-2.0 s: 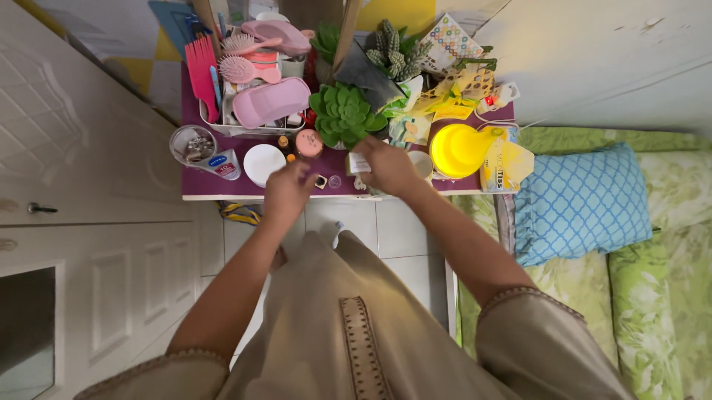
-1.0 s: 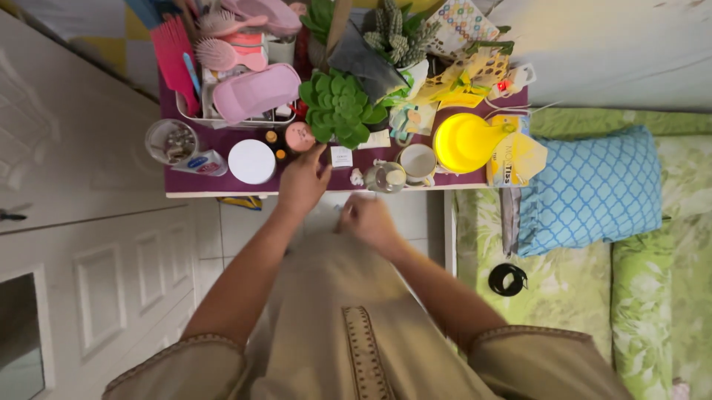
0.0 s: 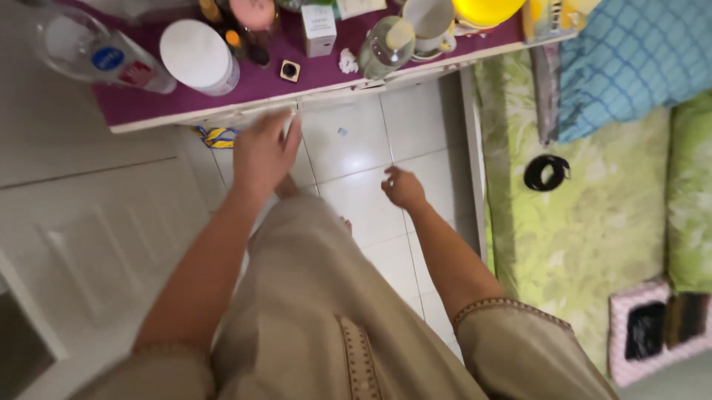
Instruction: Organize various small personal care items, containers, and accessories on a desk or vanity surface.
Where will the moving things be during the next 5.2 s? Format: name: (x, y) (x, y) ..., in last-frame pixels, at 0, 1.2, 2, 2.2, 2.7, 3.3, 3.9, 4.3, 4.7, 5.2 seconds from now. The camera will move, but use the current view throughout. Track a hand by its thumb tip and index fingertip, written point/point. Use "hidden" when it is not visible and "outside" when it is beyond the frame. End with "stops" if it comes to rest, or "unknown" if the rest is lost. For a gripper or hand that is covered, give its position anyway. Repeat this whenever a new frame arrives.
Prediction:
yellow and blue fabric strap: (218, 137) (218, 137) (240, 155) (250, 156) (224, 144) (55, 122) hidden hidden outside outside
small blue square packet: (342, 132) (342, 132) (342, 132) (342, 132) (312, 129) (231, 118) (340, 51) (334, 51) stops
small white and green box: (319, 29) (319, 29) (319, 29) (319, 29) (319, 29) (319, 29) (319, 29) (319, 29) (338, 26) (339, 26)
left hand: (298, 123)/(290, 110) (278, 194)/(276, 193) (250, 165)/(248, 165) (231, 167)/(220, 168) (201, 144)/(197, 151) (215, 122)/(218, 121) (238, 119)/(230, 116) (255, 52)/(252, 66) (319, 25)/outside (321, 33)/(321, 25)
right hand: (384, 183)/(386, 172) (304, 117)/(311, 105) (363, 153)/(365, 152) (363, 153)/(370, 144) (356, 145)/(359, 144) (248, 115)/(245, 112) (348, 60)/(353, 64) (352, 72)/(348, 75) (325, 68)/(364, 35) (315, 36)/(331, 24)

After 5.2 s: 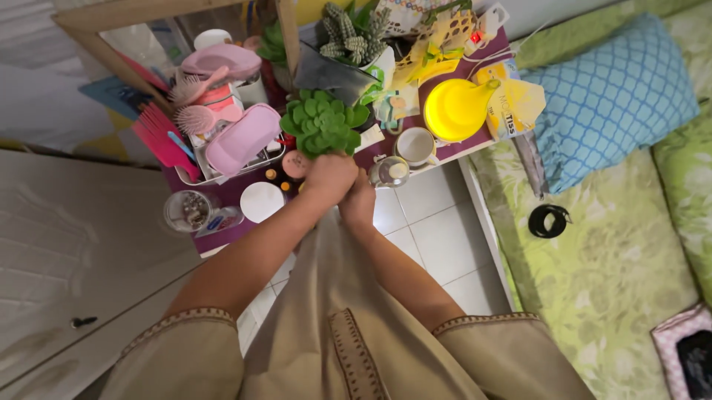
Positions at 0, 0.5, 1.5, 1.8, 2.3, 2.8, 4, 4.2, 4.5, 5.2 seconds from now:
yellow and blue fabric strap: (301, 187) (318, 207) (316, 206) (318, 206) (320, 210) (319, 211) (342, 186) (346, 184) (337, 180) (298, 223)
left hand: (342, 175)/(342, 170) (341, 171)/(342, 150) (344, 159)/(342, 154) (352, 164)/(344, 161) (349, 178)/(345, 162) (350, 173)/(349, 162) (342, 188)/(347, 181) (346, 188)/(348, 179) (348, 180)/(338, 176) (309, 211)/(302, 214)
right hand: (340, 180)/(348, 172) (336, 178)/(351, 168) (337, 177)/(350, 168) (337, 188)/(351, 169) (349, 183)/(376, 155) (354, 179)/(355, 171) (362, 178)/(359, 172) (365, 182)/(363, 170) (409, 128)/(406, 121) (376, 151)/(374, 142)

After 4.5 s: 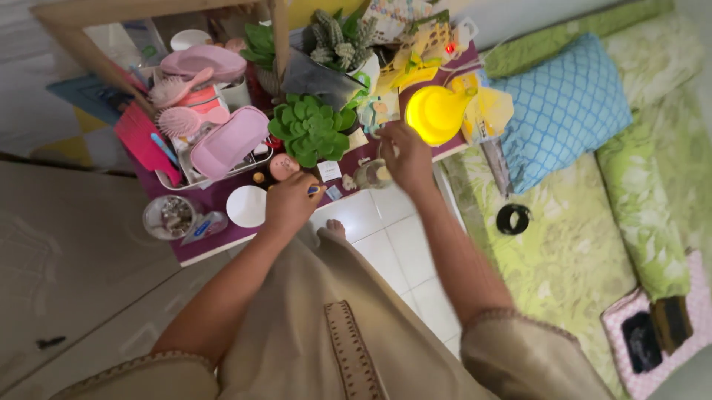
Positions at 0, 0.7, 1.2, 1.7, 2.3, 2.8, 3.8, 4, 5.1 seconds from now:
yellow and blue fabric strap: (315, 190) (275, 235) (274, 235) (264, 245) (258, 256) (241, 225) (339, 189) outside hidden
white cosmetic tube: (357, 139) hidden hidden (283, 163) hidden hidden hidden hidden hidden
left hand: (325, 190)/(315, 186) (286, 222)/(278, 225) (283, 226)/(276, 227) (275, 240)/(267, 241) (270, 251)/(262, 250) (225, 187)/(240, 187) (348, 97)/(344, 69) outside unknown
right hand: (385, 139)/(382, 132) (351, 160)/(349, 151) (354, 149)/(351, 141) (289, 175)/(281, 159) (243, 184)/(237, 175) (270, 263)/(255, 237) (393, 166)/(360, 118) outside unknown

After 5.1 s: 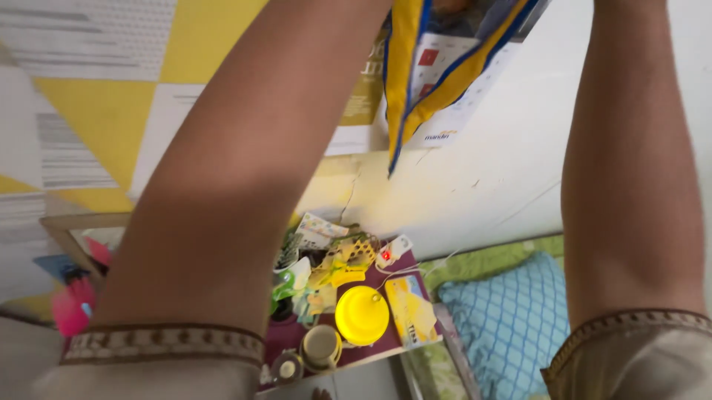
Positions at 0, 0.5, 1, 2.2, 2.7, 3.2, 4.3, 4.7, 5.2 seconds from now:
red and white sachet with white cap: hidden hidden hidden hidden (363, 346) (363, 346) (363, 346) (363, 346) (380, 344)

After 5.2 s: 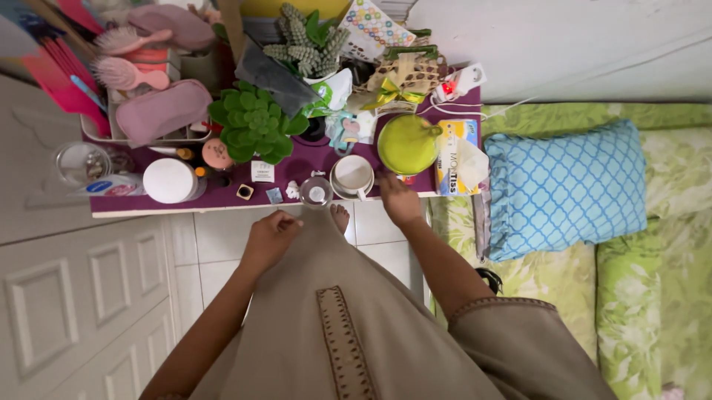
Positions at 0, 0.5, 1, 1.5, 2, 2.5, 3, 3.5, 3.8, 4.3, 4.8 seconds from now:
clear bottle: (316, 192) (316, 192) (316, 192) (311, 159) (300, 150) stops
red and white sachet with white cap: (400, 179) (282, 231) (190, 207) (195, 204) (205, 220) (268, 215) (304, 223) (332, 202) (301, 190) (216, 216) (206, 207)
thin white stick: hidden hidden hidden hidden hidden hidden hidden (379, 196) (335, 205) (281, 223) (272, 215)
white paper scrap: hidden hidden hidden hidden hidden hidden (365, 124) (365, 124) (365, 124) (355, 125) (348, 120)
left hand: (300, 224)/(294, 222) (271, 231)/(275, 223) (209, 220)/(216, 226) (215, 219)/(218, 223) (224, 238)/(223, 237) (277, 224)/(273, 230) (302, 235)/(295, 241) (339, 213)/(330, 224) (329, 204)/(315, 215) (275, 227)/(264, 239) (267, 221)/(259, 230)
right hand: (386, 190)/(381, 180) (321, 228)/(323, 213) (287, 230)/(308, 220) (293, 177)/(317, 171) (377, 195)/(374, 195) (394, 193)/(395, 188) (390, 184)/(398, 186) (395, 194)/(397, 194) (342, 201)/(339, 196) (314, 165)/(322, 149) (343, 141)/(346, 139)

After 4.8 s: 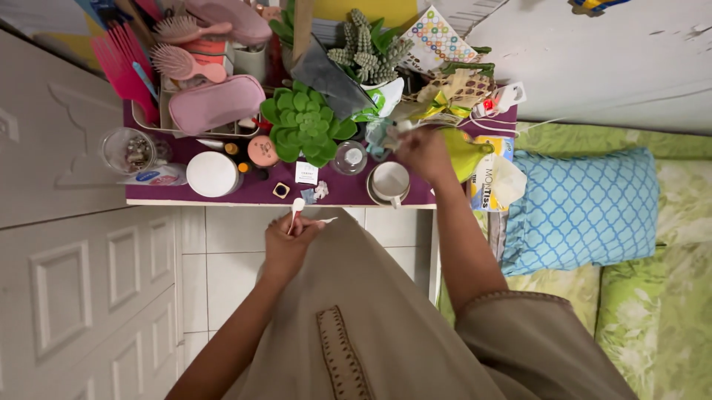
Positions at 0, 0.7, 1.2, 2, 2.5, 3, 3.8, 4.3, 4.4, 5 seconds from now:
red and white sachet with white cap: (295, 216) (355, 186) (311, 205) (335, 177) (360, 217) (298, 203) (296, 178) (299, 184) (321, 206) (310, 195)
white paper scrap: (400, 129) hidden hidden (378, 195) (359, 194) (344, 193) hidden hidden hidden hidden
left hand: (323, 226)/(313, 234) (371, 204)/(359, 200) (333, 223)/(325, 228) (369, 195)/(347, 203) (355, 225)/(353, 211) (304, 211)/(307, 223) (290, 184)/(314, 193) (301, 192)/(303, 203) (312, 211)/(311, 222) (241, 232)/(248, 241)
right hand: (397, 150)/(399, 148) (384, 164)/(389, 154) (369, 132)/(367, 126) (385, 197)/(385, 191) (373, 210)/(360, 208) (350, 194)/(348, 212) (297, 244)/(287, 207) (313, 243)/(308, 238) (329, 214)/(330, 214) (334, 204)/(331, 204)

